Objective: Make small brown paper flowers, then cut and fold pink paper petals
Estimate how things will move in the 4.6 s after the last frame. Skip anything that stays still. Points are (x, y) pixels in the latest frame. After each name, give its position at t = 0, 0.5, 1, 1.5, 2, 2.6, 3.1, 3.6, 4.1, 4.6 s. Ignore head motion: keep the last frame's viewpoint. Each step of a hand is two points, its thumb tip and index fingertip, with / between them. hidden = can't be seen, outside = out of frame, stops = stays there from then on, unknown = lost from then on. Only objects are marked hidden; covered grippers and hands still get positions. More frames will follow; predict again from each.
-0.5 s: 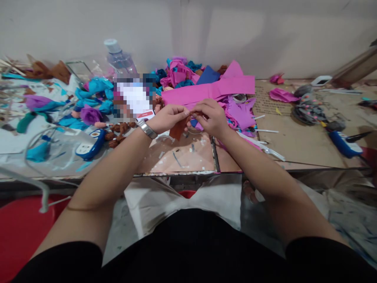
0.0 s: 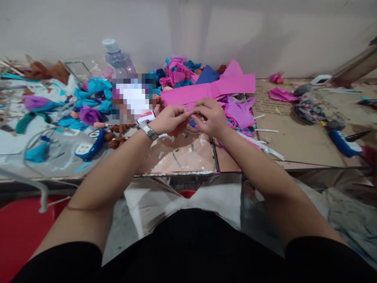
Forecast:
brown crepe paper piece: (178, 128) (189, 116) (190, 117) (190, 116) (186, 116) (186, 117) (185, 120) (185, 116) (176, 127) (176, 129)
left hand: (195, 113)/(187, 122) (189, 115)/(188, 119) (188, 120)/(190, 119) (187, 119)/(187, 119) (189, 119)/(188, 120) (189, 111)/(184, 120) (191, 116)/(190, 122) (188, 120)/(193, 120) (187, 124)/(193, 124) (192, 119)/(187, 126)

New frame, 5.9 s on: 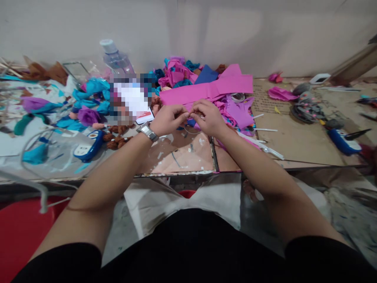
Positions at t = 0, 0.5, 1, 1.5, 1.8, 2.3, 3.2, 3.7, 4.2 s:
brown crepe paper piece: (187, 118) (187, 114) (187, 114) (185, 114) (182, 113) (184, 101) (175, 103) stops
left hand: (190, 114)/(186, 120) (188, 114)/(187, 116) (188, 114)/(188, 116) (187, 115)/(187, 116) (189, 117)/(187, 116) (179, 92)/(178, 99) (188, 105)/(184, 104) (188, 109)/(184, 104) unknown
right hand: (187, 114)/(189, 115) (188, 113)/(190, 115) (188, 114)/(191, 115) (188, 114)/(191, 116) (189, 113)/(193, 115) (196, 104)/(198, 108) (191, 110)/(195, 113) stops

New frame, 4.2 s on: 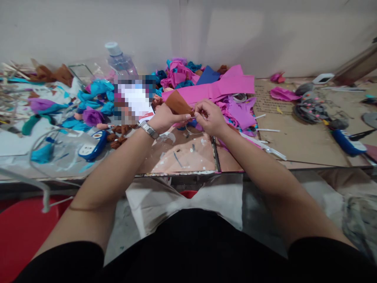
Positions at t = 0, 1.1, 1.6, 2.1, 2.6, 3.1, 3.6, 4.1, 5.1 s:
brown crepe paper piece: (178, 104) (179, 106) (179, 107) (182, 104) (189, 115) (189, 118) (189, 122) (180, 126) (185, 123)
right hand: (192, 113)/(197, 116) (191, 115)/(193, 116) (192, 115)/(190, 115) (194, 115)/(192, 114) (192, 117)/(191, 117) (192, 119)/(189, 118) (191, 119)/(189, 118) (189, 120)/(187, 121) (190, 118)/(190, 118)

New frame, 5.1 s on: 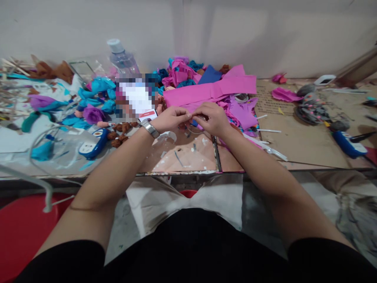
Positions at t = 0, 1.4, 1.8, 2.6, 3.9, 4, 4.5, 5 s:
brown crepe paper piece: (186, 123) (188, 114) (190, 115) (189, 115) (184, 108) (185, 110) (184, 111) (186, 113)
left hand: (197, 117)/(190, 123) (194, 114)/(190, 117) (193, 115)/(192, 117) (192, 115)/(191, 118) (195, 116)/(192, 101) (195, 116)/(193, 107) (196, 115)/(194, 108) (195, 114)/(192, 113)
right hand: (191, 117)/(191, 117) (191, 114)/(193, 114) (191, 115)/(194, 116) (191, 116)/(195, 116) (197, 109)/(199, 112) (196, 111)/(198, 113) stops

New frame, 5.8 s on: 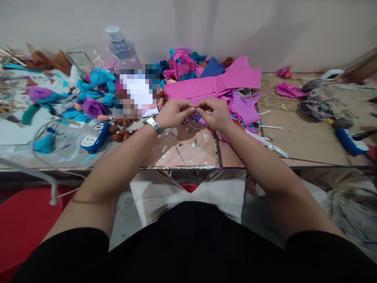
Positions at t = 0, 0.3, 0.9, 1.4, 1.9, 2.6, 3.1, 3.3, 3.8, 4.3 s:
left hand: (200, 110)/(195, 115) (199, 109)/(194, 118) (198, 106)/(192, 116) (197, 105)/(192, 115) (197, 107)/(194, 113) (195, 110)/(197, 111) (196, 106)/(194, 110) (195, 101)/(193, 107) (196, 104)/(194, 105) (196, 106)/(194, 106)
right hand: (193, 110)/(195, 110) (194, 111)/(194, 111) (194, 112)/(192, 110) (194, 111)/(193, 109) (195, 108)/(195, 110) (197, 109)/(198, 112) (194, 107)/(198, 110) (195, 105)/(200, 109) (196, 102)/(200, 107) (194, 105)/(197, 107)

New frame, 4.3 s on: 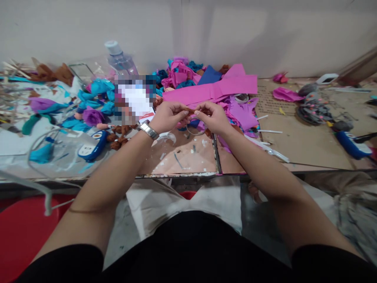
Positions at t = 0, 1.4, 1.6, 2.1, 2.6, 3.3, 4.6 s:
left hand: (193, 113)/(191, 113) (195, 114)/(192, 116) (193, 113)/(192, 114) (190, 115)/(192, 115) (190, 115)/(192, 114) (191, 117)/(190, 120) (195, 114)/(190, 121)

